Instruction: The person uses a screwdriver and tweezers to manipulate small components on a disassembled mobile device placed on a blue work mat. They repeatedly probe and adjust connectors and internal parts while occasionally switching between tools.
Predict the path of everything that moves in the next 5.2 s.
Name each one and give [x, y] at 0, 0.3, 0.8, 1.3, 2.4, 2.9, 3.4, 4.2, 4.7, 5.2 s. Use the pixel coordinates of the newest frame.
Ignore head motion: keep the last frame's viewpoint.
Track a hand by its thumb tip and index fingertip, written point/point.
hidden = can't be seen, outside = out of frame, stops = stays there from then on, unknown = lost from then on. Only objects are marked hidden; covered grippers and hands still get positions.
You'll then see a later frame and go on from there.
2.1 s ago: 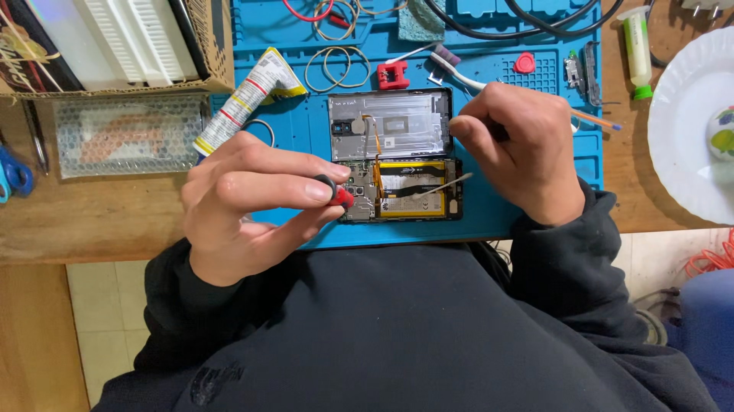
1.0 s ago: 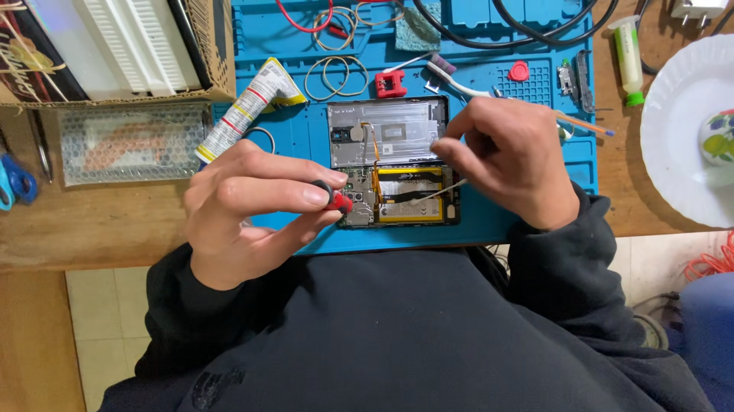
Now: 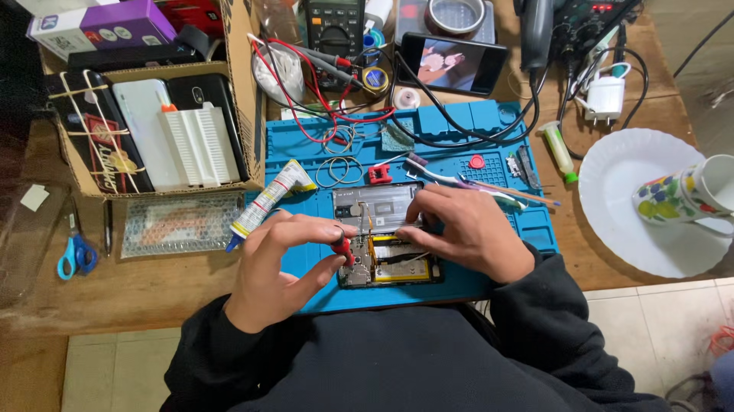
red and black precision screwdriver: [341, 245] [338, 244] [339, 247] [335, 248] [337, 250] hidden hidden [342, 263] [340, 259] [343, 257]
left hand: [345, 255]/[332, 236] [345, 253]/[328, 236] [344, 256]/[330, 240] [341, 256]/[324, 241] [342, 257]/[326, 243] [377, 267]/[368, 265] [343, 268]/[353, 259] [349, 273]/[345, 273] [348, 272]/[335, 265] [345, 270]/[341, 265]
right hand: [399, 232]/[415, 224] [394, 278]/[406, 222] [398, 291]/[390, 228] [406, 291]/[395, 232] [404, 289]/[394, 234] [369, 267]/[374, 242] [339, 271]/[375, 256] [341, 285]/[345, 257] [339, 279]/[345, 256] [338, 291]/[354, 254]

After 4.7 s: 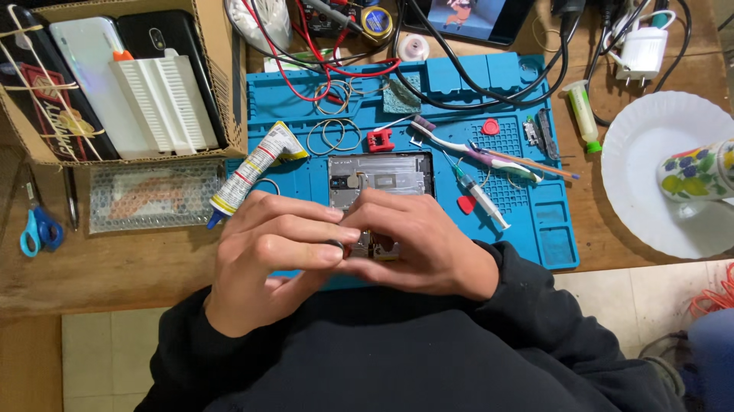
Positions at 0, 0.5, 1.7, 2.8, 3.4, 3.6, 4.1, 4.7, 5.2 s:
left hand: [346, 262]/[331, 257] [342, 260]/[338, 256] [336, 260]/[348, 255] [343, 259]/[340, 256] [350, 259]/[322, 250] [341, 265]/[322, 244] [347, 255]/[319, 246] [352, 267]/[327, 249] [336, 248]/[316, 242]
right hand: [335, 267]/[341, 240] [335, 280]/[352, 237] [352, 254]/[356, 235] [380, 220]/[386, 207] stops

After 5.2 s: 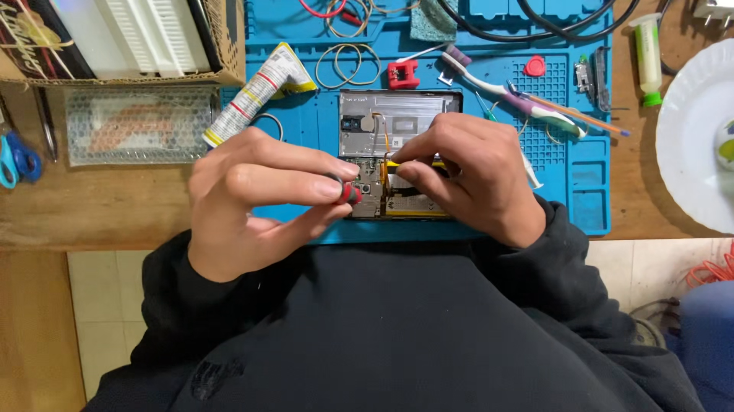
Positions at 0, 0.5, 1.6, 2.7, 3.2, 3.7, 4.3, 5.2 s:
red and black precision screwdriver: [345, 192] [347, 193] [345, 193] [343, 192] [342, 192] [343, 193] [344, 193] [360, 199]
left hand: [349, 202]/[325, 193] [350, 200]/[326, 191] [347, 203]/[324, 191] [344, 202]/[321, 190] [346, 201]/[320, 188] [344, 202]/[321, 190] [344, 202]/[321, 190] [353, 209]/[346, 204]

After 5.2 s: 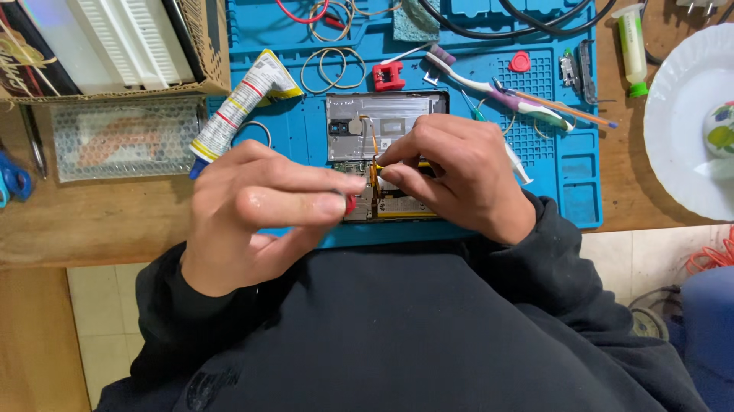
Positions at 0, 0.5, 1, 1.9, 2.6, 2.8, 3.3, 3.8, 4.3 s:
red and black precision screwdriver: [345, 204] [346, 205] [346, 208] [337, 208] [328, 211] [337, 210] [337, 209] [345, 212] [347, 203]
left hand: [339, 214]/[331, 209] [336, 218]/[332, 212] [329, 222]/[329, 216] [320, 216]/[319, 219] [342, 226]/[299, 216] [323, 222]/[314, 224] [323, 219]/[313, 218] [339, 217]/[326, 220] [342, 206]/[331, 207]

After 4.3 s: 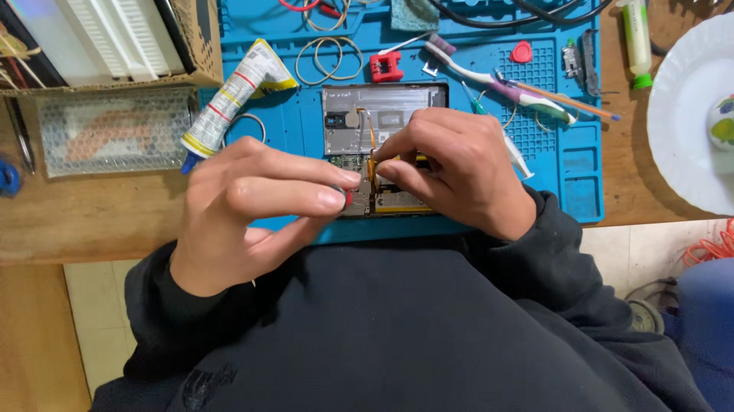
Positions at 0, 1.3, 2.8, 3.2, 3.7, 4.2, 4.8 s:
red and black precision screwdriver: [344, 198] [262, 152] [296, 135] [289, 122] [278, 117] [268, 110] [268, 105]
metal tweezers: hidden hidden hidden [541, 96] [520, 111] [518, 102] [533, 99]
left hand: [340, 201]/[327, 202] [255, 158]/[159, 141] [283, 143]/[199, 105] [275, 128]/[192, 90] [274, 129]/[186, 86] [249, 121]/[158, 91] [250, 113]/[164, 57]
right hand: [375, 163]/[385, 160] [369, 180]/[389, 154] [519, 96]/[475, 118] [531, 85]/[534, 89] [475, 98]/[489, 95] [484, 108]/[503, 89] [499, 96]/[520, 90]

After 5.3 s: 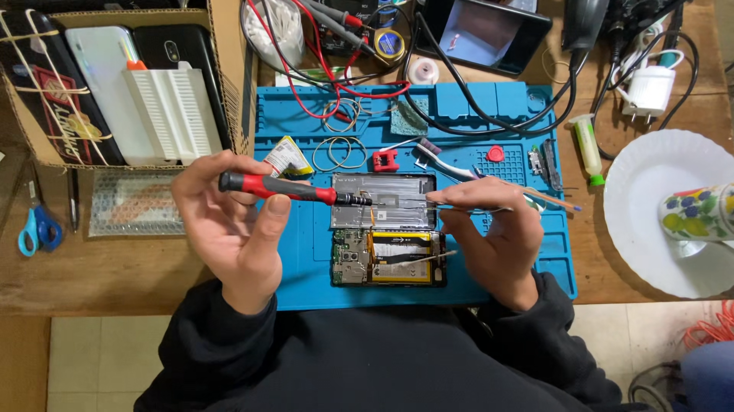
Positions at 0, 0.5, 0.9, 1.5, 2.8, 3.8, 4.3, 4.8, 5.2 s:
red and black precision screwdriver: [294, 190] [300, 195] [301, 196] [303, 198] [268, 218] [267, 220] [269, 220] stops
metal tweezers: [468, 208] [445, 217] [442, 221] [442, 225] [445, 141] [412, 150] [408, 154] [408, 156] [429, 149]
left hand: [279, 196]/[226, 162] [287, 200]/[235, 168] [290, 203]/[236, 171] [294, 205]/[240, 173] [259, 227]/[197, 196] [261, 234]/[201, 200] [263, 229]/[206, 199] stops
right hand: [444, 211]/[460, 200] [426, 213]/[436, 206] [425, 216]/[435, 209] [424, 221]/[431, 212] [434, 145]/[444, 137] [399, 157]/[403, 145] [397, 159]/[396, 149] [396, 161]/[397, 150] [415, 153]/[417, 148]

